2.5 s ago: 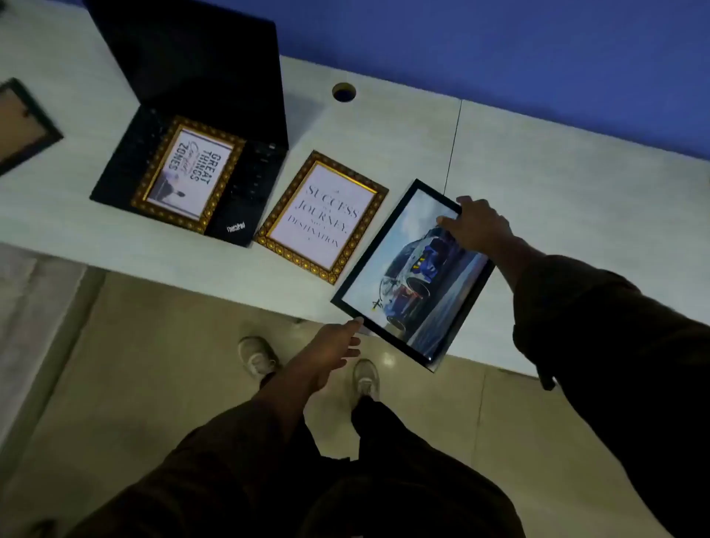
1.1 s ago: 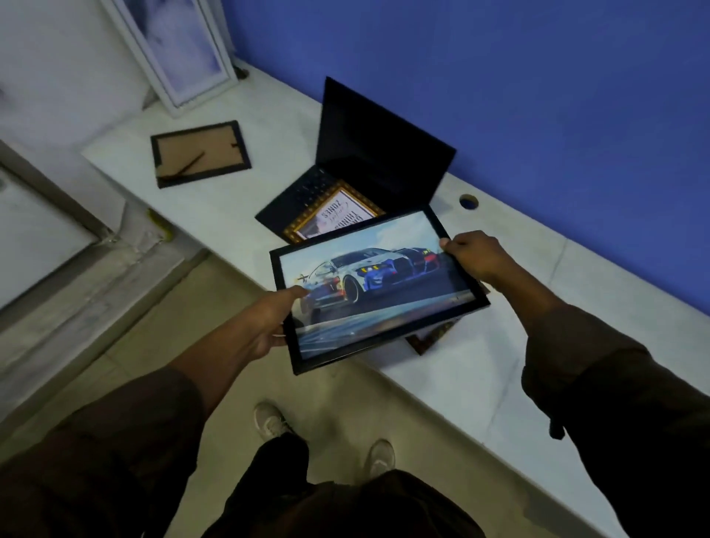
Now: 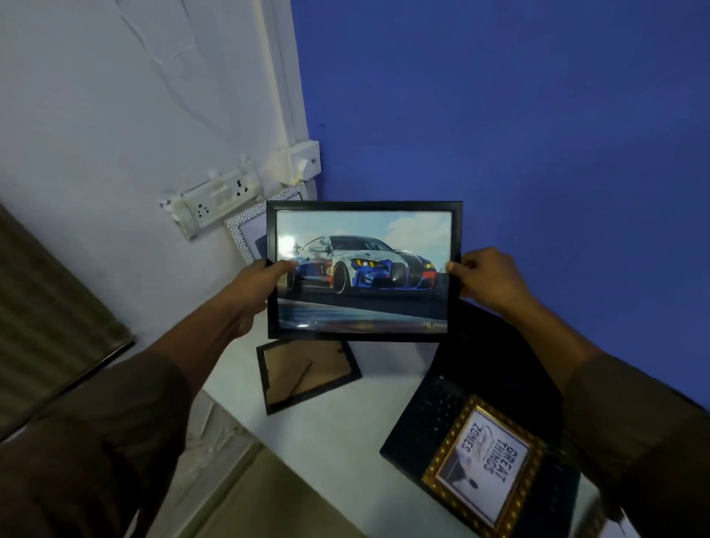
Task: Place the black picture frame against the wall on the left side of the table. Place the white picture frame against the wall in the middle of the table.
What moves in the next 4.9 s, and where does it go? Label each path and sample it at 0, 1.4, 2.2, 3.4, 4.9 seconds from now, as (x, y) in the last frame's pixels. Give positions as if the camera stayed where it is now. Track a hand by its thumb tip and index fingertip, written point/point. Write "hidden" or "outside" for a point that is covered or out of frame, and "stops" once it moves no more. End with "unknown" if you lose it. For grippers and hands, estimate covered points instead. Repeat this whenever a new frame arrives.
black frame with car picture: (364, 270) (424, 279) (419, 260) stops
white patterned 'Small Steps' frame: (253, 227) (253, 227) (253, 227) (281, 244) (294, 338)
left hand: (298, 257)/(288, 262) (379, 247)/(375, 243) (342, 264)/(323, 258) (268, 289)/(261, 298) (301, 297)/(297, 289)
right hand: (449, 263)/(464, 286) (444, 269)/(457, 277) (411, 243)/(423, 257) (306, 216)/(307, 226) (338, 291)/(347, 281)

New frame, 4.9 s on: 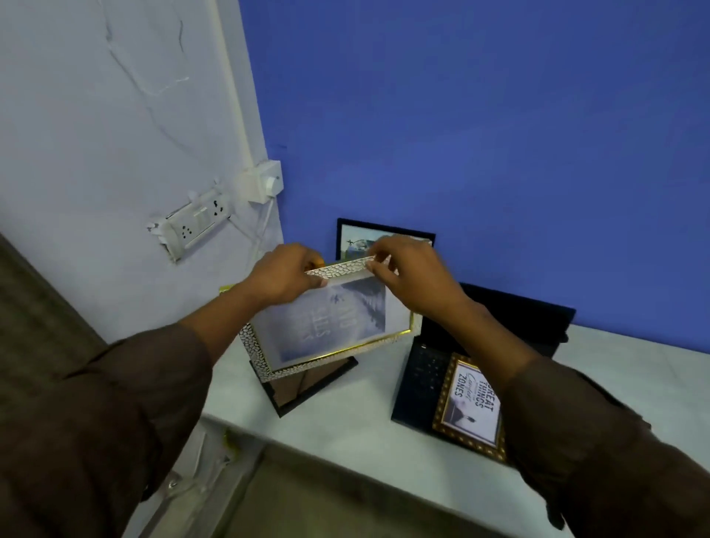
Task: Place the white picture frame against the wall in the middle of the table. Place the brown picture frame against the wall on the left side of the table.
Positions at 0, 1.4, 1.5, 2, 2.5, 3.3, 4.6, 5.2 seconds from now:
white patterned 'Small Steps' frame: (327, 316) (687, 292) (691, 285) (704, 279) (630, 288) (621, 300) stops
gold-brown 'Success is a Journey' frame: hidden (573, 455) (573, 455) (573, 455) (573, 455) (573, 455) (594, 465) (499, 429)
left hand: (326, 281)/(320, 277) (610, 309)/(605, 317) (615, 307)/(606, 304) (651, 277)/(660, 274) (595, 294)/(582, 284) (602, 301)/(582, 286) (582, 426)/(584, 436) (476, 440)/(478, 438)
right hand: (368, 264)/(369, 258) outside outside outside outside (697, 315)/(692, 319) (671, 450)/(675, 470) (564, 408)/(559, 426)

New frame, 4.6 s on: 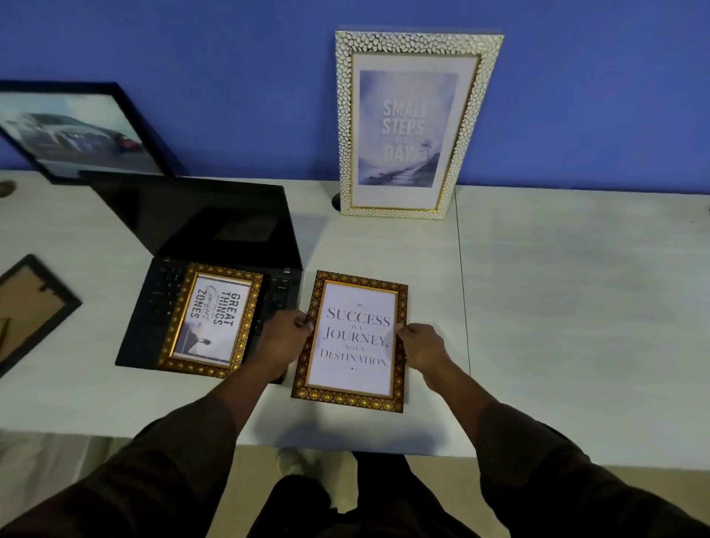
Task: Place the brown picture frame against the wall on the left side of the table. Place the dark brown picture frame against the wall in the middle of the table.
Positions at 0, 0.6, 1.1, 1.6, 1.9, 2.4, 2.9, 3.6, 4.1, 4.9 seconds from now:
gold-brown 'Success is a Journey' frame: (354, 341) (191, 363) outside outside outside outside outside outside stops
dark brown 'Stay Focused' frame: (28, 311) (28, 311) (28, 311) (28, 311) (28, 311) (28, 311) (28, 311) (28, 311) (89, 331) outside
left hand: (310, 324)/(310, 334) (74, 427)/(85, 421) outside outside outside outside outside outside outside outside
right hand: (400, 322)/(397, 344) (202, 350)/(215, 365) outside outside outside outside outside outside (11, 297)/(39, 285) outside

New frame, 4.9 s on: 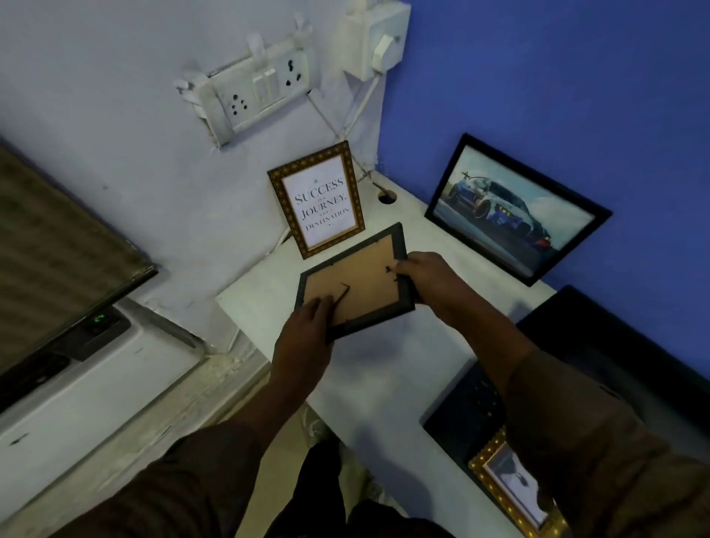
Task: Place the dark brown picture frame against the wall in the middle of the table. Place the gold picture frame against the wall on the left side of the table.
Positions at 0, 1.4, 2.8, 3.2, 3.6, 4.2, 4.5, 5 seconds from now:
dark brown 'Stay Focused' frame: (355, 284) outside outside outside outside stops
gold 'Great Things' frame: (516, 486) (516, 486) (516, 486) (516, 486) (516, 486) (516, 486) (516, 486) (536, 460)
left hand: (332, 337)/(328, 299) outside outside outside outside (536, 517)/(514, 494) (542, 480)/(548, 497) (533, 463)/(531, 479)
right hand: (394, 265)/(391, 271) outside outside outside outside outside outside/(600, 536) (573, 503)/(575, 498)

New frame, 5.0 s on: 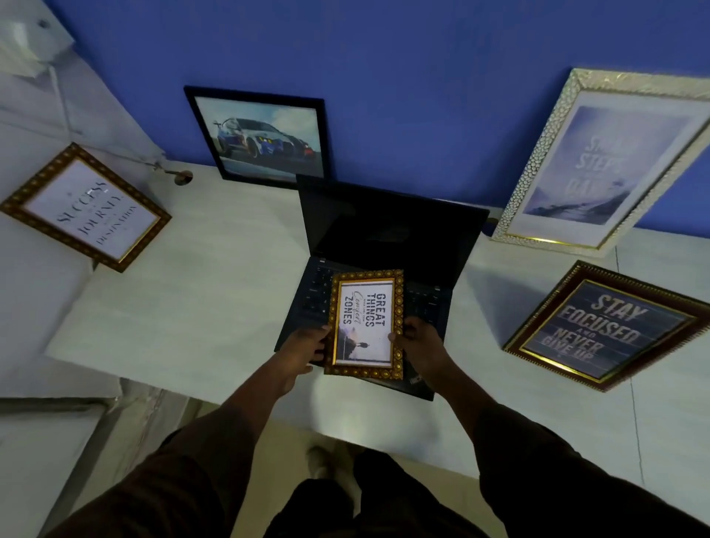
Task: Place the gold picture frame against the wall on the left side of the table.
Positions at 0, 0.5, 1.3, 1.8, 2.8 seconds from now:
gold 'Great Things' frame: (365, 324) (305, 308) (191, 254) (193, 235) (197, 246)
left hand: (329, 325)/(336, 338) (245, 278)/(253, 297) (80, 249)/(158, 254) (120, 230)/(144, 228) (115, 240)/(148, 248)
right hand: (389, 337)/(394, 333) (327, 274)/(320, 270) (204, 191)/(197, 203) (204, 175)/(197, 200) (219, 198)/(225, 211)

